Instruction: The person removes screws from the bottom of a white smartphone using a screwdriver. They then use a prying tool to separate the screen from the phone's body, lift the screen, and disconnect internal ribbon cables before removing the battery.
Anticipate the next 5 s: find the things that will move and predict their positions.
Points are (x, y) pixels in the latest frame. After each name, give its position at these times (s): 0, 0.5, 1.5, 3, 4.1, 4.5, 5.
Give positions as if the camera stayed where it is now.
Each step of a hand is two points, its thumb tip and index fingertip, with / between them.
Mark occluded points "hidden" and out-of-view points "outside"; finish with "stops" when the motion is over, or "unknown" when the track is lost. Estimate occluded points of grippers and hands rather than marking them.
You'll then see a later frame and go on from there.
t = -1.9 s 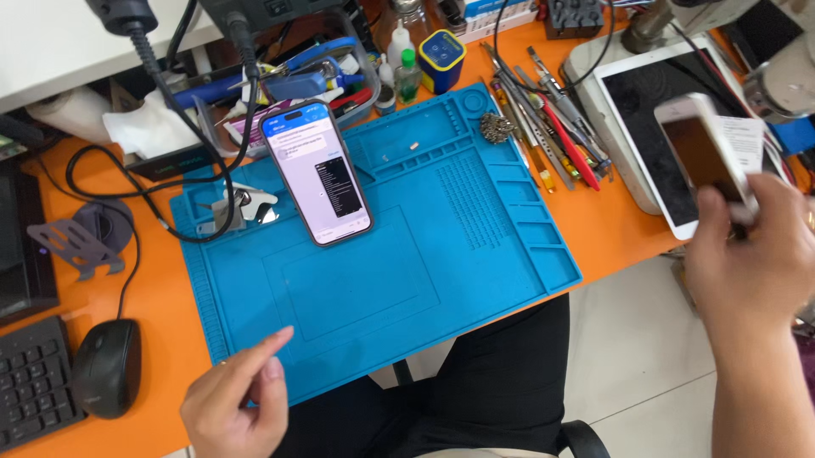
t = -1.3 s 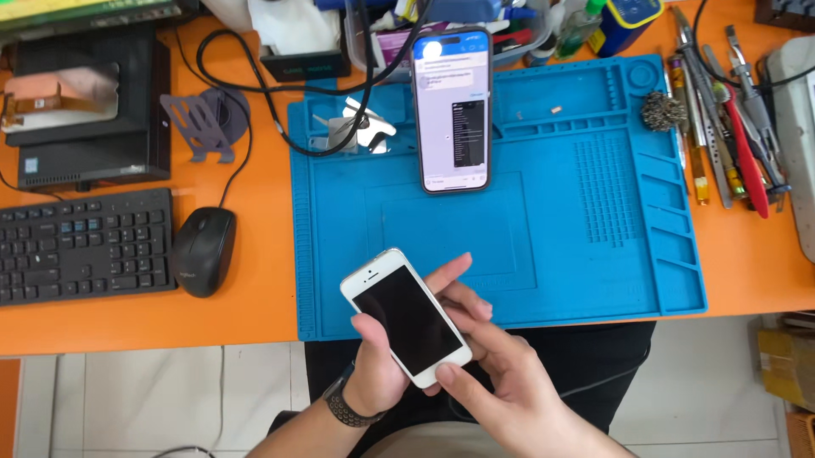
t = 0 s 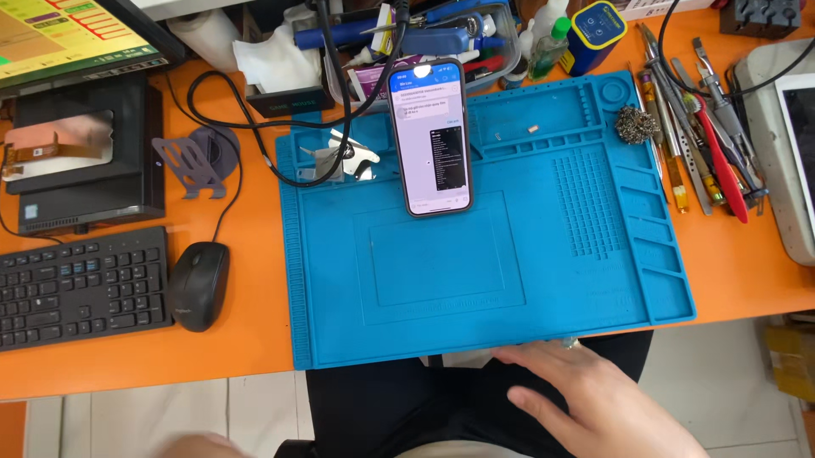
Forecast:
white smartphone: hidden hidden (418, 337) (410, 342) (422, 304) (409, 278) (408, 285)
yellow precision screwdriver: hidden hidden hidden hidden hidden (549, 266) (470, 285)
right hand: (512, 395)/(491, 351) outside/(397, 420) (784, 232)/(725, 193) (774, 232)/(767, 199) unknown

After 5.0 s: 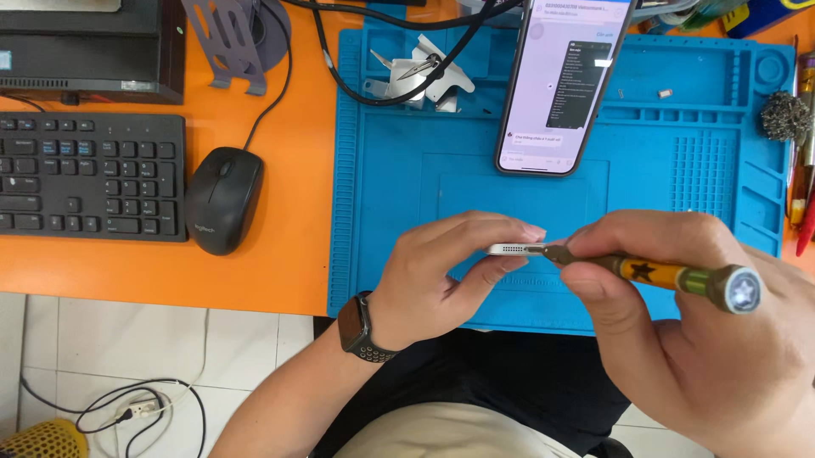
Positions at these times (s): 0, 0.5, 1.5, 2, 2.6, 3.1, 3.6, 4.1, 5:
white smartphone: (525, 249) (527, 250) (530, 248) (528, 245) (537, 261) stops
yellow precision screwdriver: (649, 272) (620, 287) (558, 255) (687, 216) outside (663, 240) (673, 232) (756, 256) (561, 262)
right hand: (576, 266)/(597, 227) (549, 296)/(569, 246) (589, 293)/(509, 230) unknown

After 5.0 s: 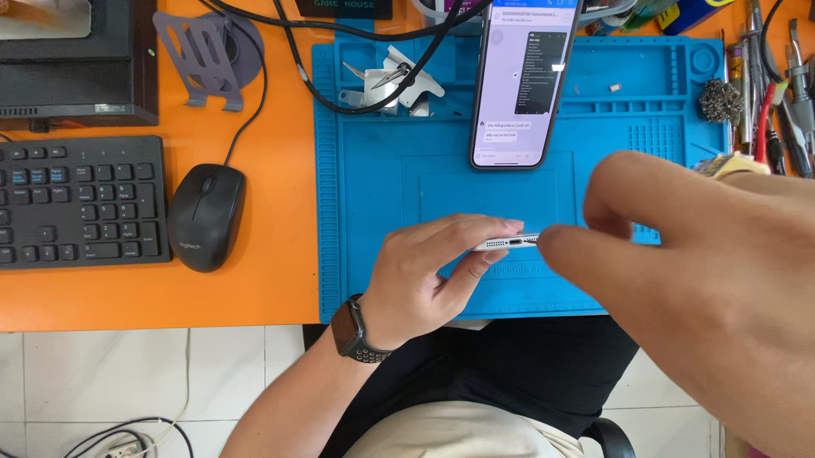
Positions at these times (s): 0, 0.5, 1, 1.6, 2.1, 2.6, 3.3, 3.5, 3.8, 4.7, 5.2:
white smartphone: (512, 242) (512, 241) (513, 241) (533, 228) (494, 248) (461, 253) (428, 246) stops
yellow precision screwdriver: (535, 239) (539, 242) (610, 240) (647, 234) (668, 246) (756, 171) (542, 330) (533, 355) (506, 358) (516, 366) (535, 370)
left hand: (498, 255)/(513, 231) (497, 254)/(510, 231) (497, 255)/(513, 230) (546, 229)/(546, 222) (525, 236)/(521, 229) (476, 247)/(488, 222) (534, 363)/(547, 343) (497, 353)/(500, 328) (484, 352)/(491, 325) (504, 366)/(508, 358) (520, 379)/(524, 365)
right hand: (574, 284)/(555, 234) (583, 282)/(530, 216) (667, 286)/(626, 236) (641, 231)/(628, 184) (667, 241)/(645, 199) (743, 163)/(739, 146) (530, 348)/(514, 352) (534, 362)/(495, 332) (507, 372)/(488, 329) (517, 367)/(498, 359) (529, 368)/(508, 366)

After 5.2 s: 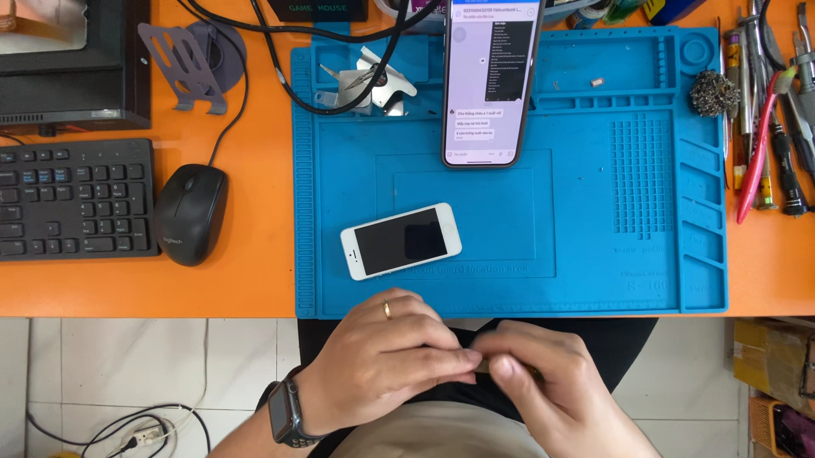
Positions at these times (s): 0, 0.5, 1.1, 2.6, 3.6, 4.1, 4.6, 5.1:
white smartphone: (401, 240) (401, 240) (401, 240) (401, 240) (401, 240) (401, 240) (401, 240) (418, 235)
yellow precision screwdriver: (494, 365) (513, 364) (498, 359) (783, 148) stops
left hand: (475, 373)/(476, 358) (474, 368)/(481, 351) (488, 381)/(492, 364) (434, 269)/(424, 221) (466, 192)/(476, 131) (471, 194)/(484, 126) (459, 178)/(461, 122) (448, 222)/(425, 193)
right hand: (488, 363)/(473, 361) (484, 354)/(470, 359) (505, 354)/(496, 369) (804, 178)/outside (530, 159)/(529, 125) (504, 173)/(505, 129) (513, 160)/(525, 111) (608, 151)/(622, 99)

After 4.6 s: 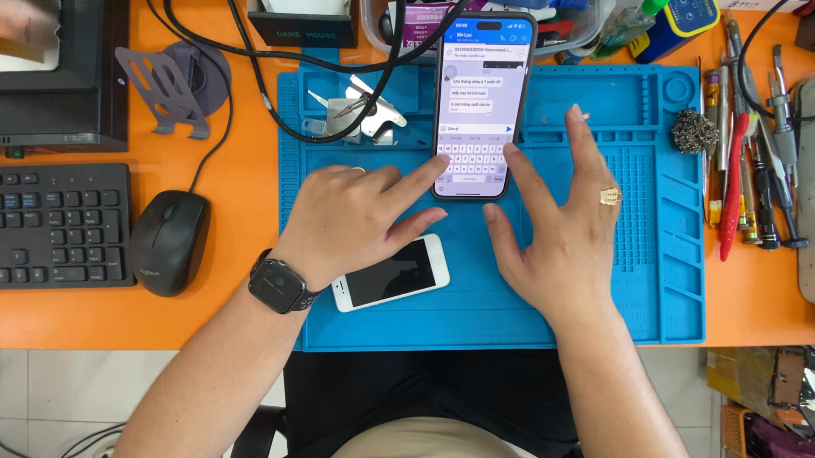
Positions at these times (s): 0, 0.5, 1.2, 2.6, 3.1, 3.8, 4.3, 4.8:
white smartphone: (390, 274) (399, 269) (402, 315) (384, 320) (389, 311) (399, 297) (392, 291) (390, 288)
thin metal prying tool: hidden hidden hidden hidden hidden (415, 204) (417, 272) (398, 272)
left hand: (440, 215)/(442, 161) (429, 259)/(406, 227) (390, 341)/(401, 304) (368, 325)/(372, 313) (347, 307)/(373, 297) (369, 316)/(378, 283) (379, 316)/(374, 266) (384, 318)/(373, 265)
right hand: (493, 200)/(506, 153) (585, 202)/(599, 150) (608, 260)/(603, 250) (375, 91)/(357, 85) unknown

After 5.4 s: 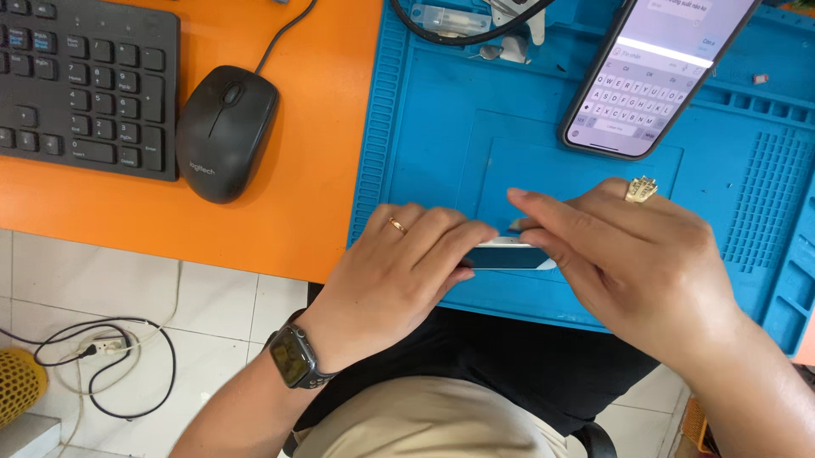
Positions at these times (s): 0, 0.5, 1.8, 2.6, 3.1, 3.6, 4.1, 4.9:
white smartphone: (499, 254) (498, 246) (496, 255) (486, 260) (494, 265) (498, 271) (506, 265) (476, 273)
thin metal prying tool: (520, 226) (553, 235) (518, 242) (502, 276) (509, 265) (521, 284) (544, 288) (483, 302)
left hand: (469, 261)/(486, 233) (468, 265)/(483, 218) (470, 270)/(482, 234) (469, 269)/(481, 246) (467, 269)/(481, 252) (464, 277)/(487, 271) (468, 278)/(481, 251) (457, 282)/(474, 265)
right hand: (536, 236)/(518, 199) (570, 242)/(570, 238) (525, 250)/(518, 215) (507, 265)/(514, 263) (521, 273)/(532, 264) (531, 291)/(537, 282) (546, 285)/(556, 278) (495, 293)/(490, 281)

